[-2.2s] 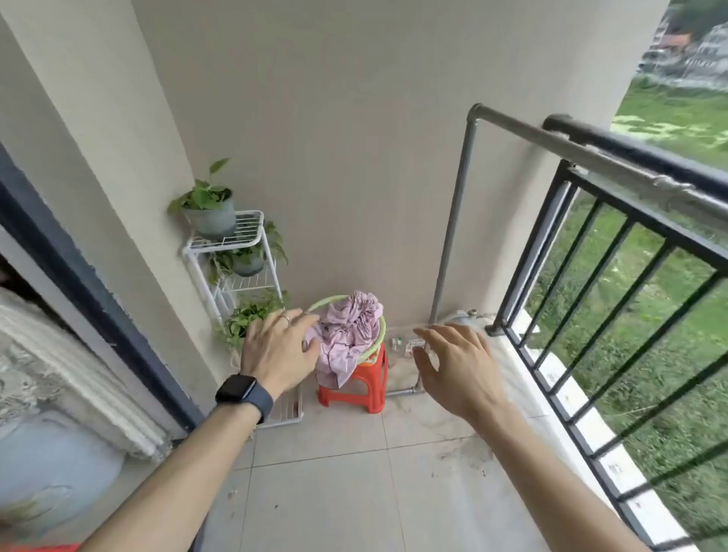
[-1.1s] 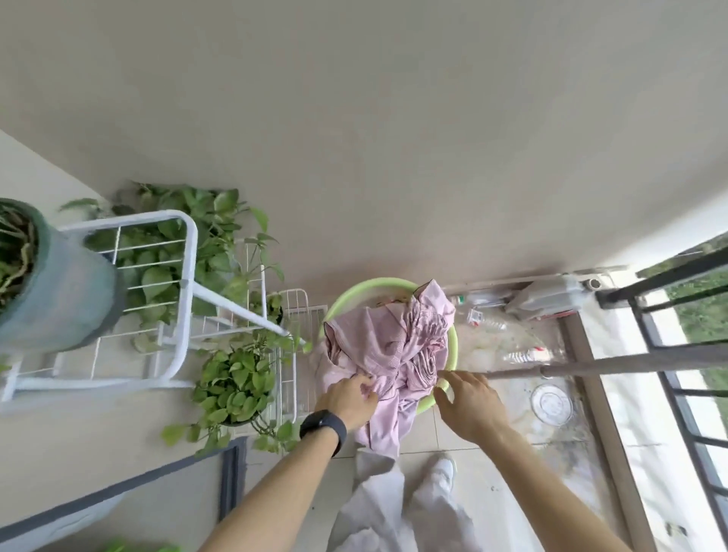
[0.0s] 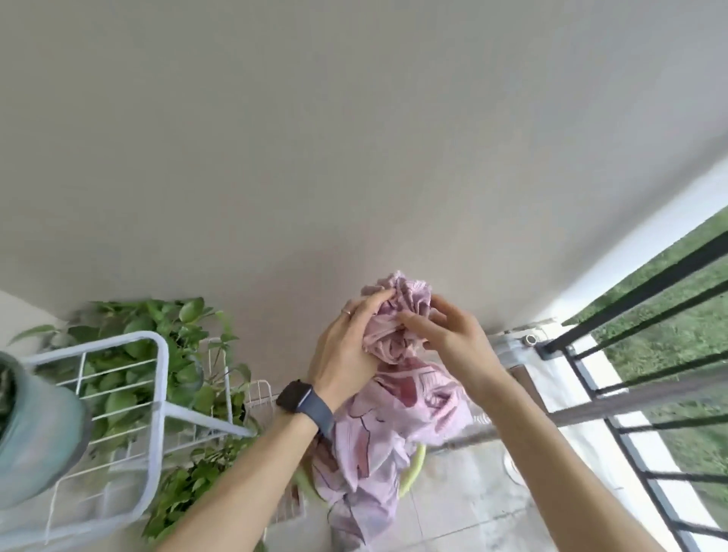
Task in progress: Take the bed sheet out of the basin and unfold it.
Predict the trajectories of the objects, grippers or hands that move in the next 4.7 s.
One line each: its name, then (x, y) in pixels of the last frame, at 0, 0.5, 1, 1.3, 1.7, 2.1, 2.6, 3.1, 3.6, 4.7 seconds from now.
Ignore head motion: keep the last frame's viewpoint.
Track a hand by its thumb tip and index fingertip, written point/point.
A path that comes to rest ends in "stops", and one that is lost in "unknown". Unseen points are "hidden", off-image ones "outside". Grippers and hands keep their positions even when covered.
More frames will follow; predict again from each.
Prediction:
pink patterned bed sheet: (387, 404) (523, 233) outside outside outside outside outside (611, 147) (611, 137) hidden
right hand: (402, 314)/(399, 308) outside unknown

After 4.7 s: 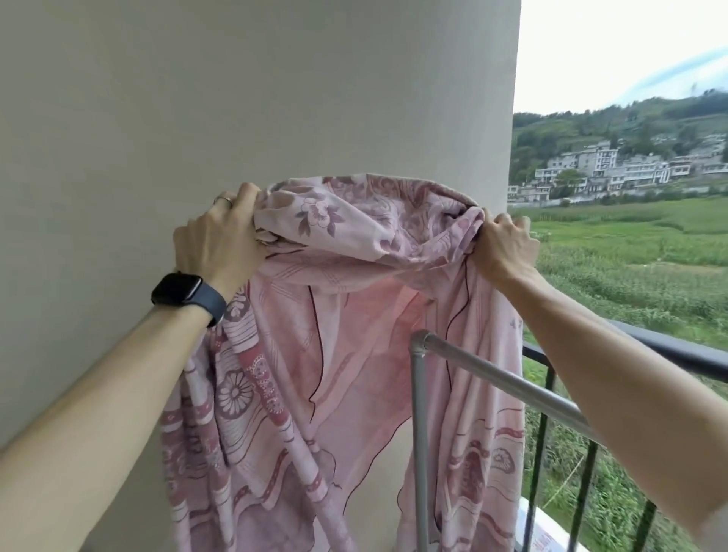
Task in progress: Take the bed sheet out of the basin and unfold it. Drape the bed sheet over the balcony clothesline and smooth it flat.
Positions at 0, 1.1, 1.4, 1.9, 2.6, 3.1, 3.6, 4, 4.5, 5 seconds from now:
pink patterned bed sheet: (347, 336) outside outside outside outside outside outside outside outside outside
left hand: (252, 225)/(248, 203) outside outside (425, 429)/(397, 392) (451, 282)/(460, 280) (497, 417)/(507, 384) (418, 342)/(407, 327) (419, 336)/(417, 337) (430, 371)/(440, 399) (385, 370)/(388, 389)
right hand: (488, 234)/(483, 217) outside outside outside outside outside (553, 433)/(605, 404) (634, 444)/(665, 440) outside outside

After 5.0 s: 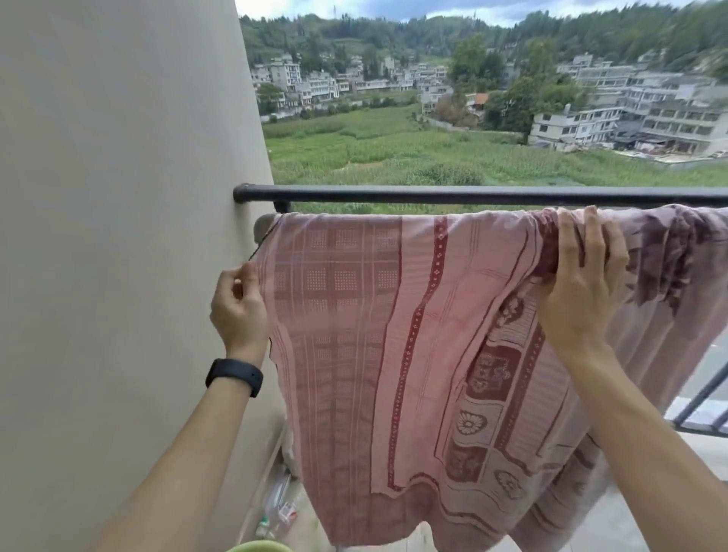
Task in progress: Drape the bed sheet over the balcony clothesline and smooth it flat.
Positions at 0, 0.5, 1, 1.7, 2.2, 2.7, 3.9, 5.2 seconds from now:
pink patterned bed sheet: (466, 370) (456, 364) (424, 340) (445, 353) (437, 346) (450, 338) (556, 325) (581, 347)
left hand: (247, 264)/(257, 283) (269, 220)/(289, 245) (255, 205)/(248, 234) (241, 215)/(254, 238) (239, 218)/(247, 235) (249, 206)/(250, 212) (483, 214)/(460, 222) (566, 229)/(540, 212)
right hand: (561, 265)/(576, 214) (459, 265)/(467, 221) (350, 219)/(362, 217) (459, 239)/(447, 217) (412, 233)/(421, 209) (454, 244)/(459, 209) outside outside

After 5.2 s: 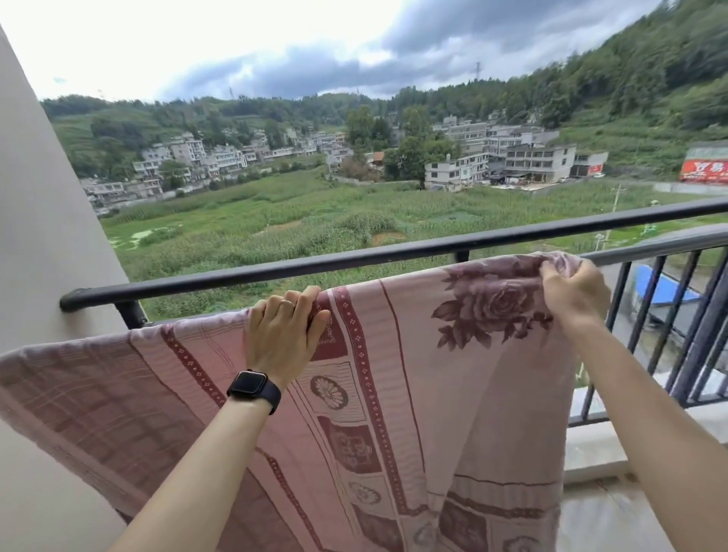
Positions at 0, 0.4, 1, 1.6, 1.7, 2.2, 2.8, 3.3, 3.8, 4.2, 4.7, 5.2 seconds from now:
pink patterned bed sheet: (353, 415) (335, 422) (423, 398) (388, 364) (357, 355) (318, 402) (279, 380) (276, 408) (253, 397) (259, 414) (298, 397) (303, 396)
left hand: (321, 309)/(307, 294) (341, 313)/(329, 291) (408, 333)/(412, 310) (325, 299)/(321, 277) (279, 282)/(284, 254) (323, 344)/(267, 333) (188, 237)/(195, 275) (209, 333)/(212, 320) (182, 291)/(199, 292) (161, 325)/(168, 312) (281, 330)/(231, 347) (179, 314)/(187, 293)
right hand: (546, 260)/(556, 267) (512, 275)/(512, 304) (472, 301)/(480, 263) (396, 215)/(375, 220) (369, 200)/(345, 199) (302, 305)/(301, 311) (237, 302)/(208, 294) (262, 354)/(238, 314) (228, 310)/(223, 314) (235, 278)/(233, 286) (235, 215)/(236, 217) (262, 284)/(271, 294)

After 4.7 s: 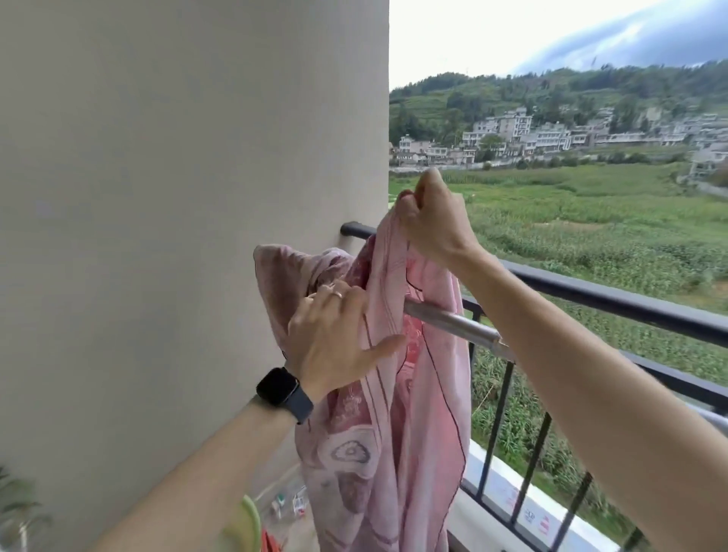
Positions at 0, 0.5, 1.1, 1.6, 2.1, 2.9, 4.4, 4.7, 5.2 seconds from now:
pink patterned bed sheet: (375, 393) (376, 390) (364, 393) (402, 413) (427, 482) (495, 510) outside outside hidden
left hand: (396, 324)/(355, 313) (319, 264)/(330, 251) (383, 281)/(365, 258) (544, 352)/(517, 329) outside unknown
right hand: (412, 196)/(413, 199) (408, 272)/(418, 285) (454, 249)/(450, 239) (623, 310)/(623, 305) outside outside unknown

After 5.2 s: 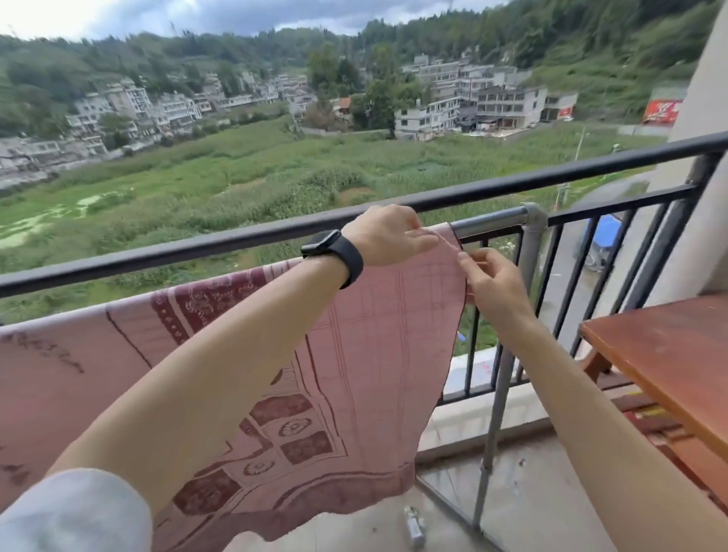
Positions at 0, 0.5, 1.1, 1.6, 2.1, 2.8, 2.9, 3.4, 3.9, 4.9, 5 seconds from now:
pink patterned bed sheet: (290, 398) (289, 387) (278, 345) (263, 364) (245, 366) (238, 409) (235, 411) (211, 398) (211, 398) (14, 439) (23, 433)
left hand: (440, 237)/(420, 240) (460, 216)/(454, 221) (552, 214)/(567, 212) (558, 207)/(539, 204) (526, 209)/(496, 199) (499, 259)/(487, 219) (490, 268)/(485, 225) (350, 494)/(322, 453) outside outside outside
right hand: (458, 249)/(455, 259) (443, 265)/(443, 273) (594, 248)/(592, 260) (558, 240)/(550, 244) (582, 190)/(566, 202) (563, 254)/(555, 264) (564, 259)/(557, 265) (407, 454)/(390, 445) outside outside outside

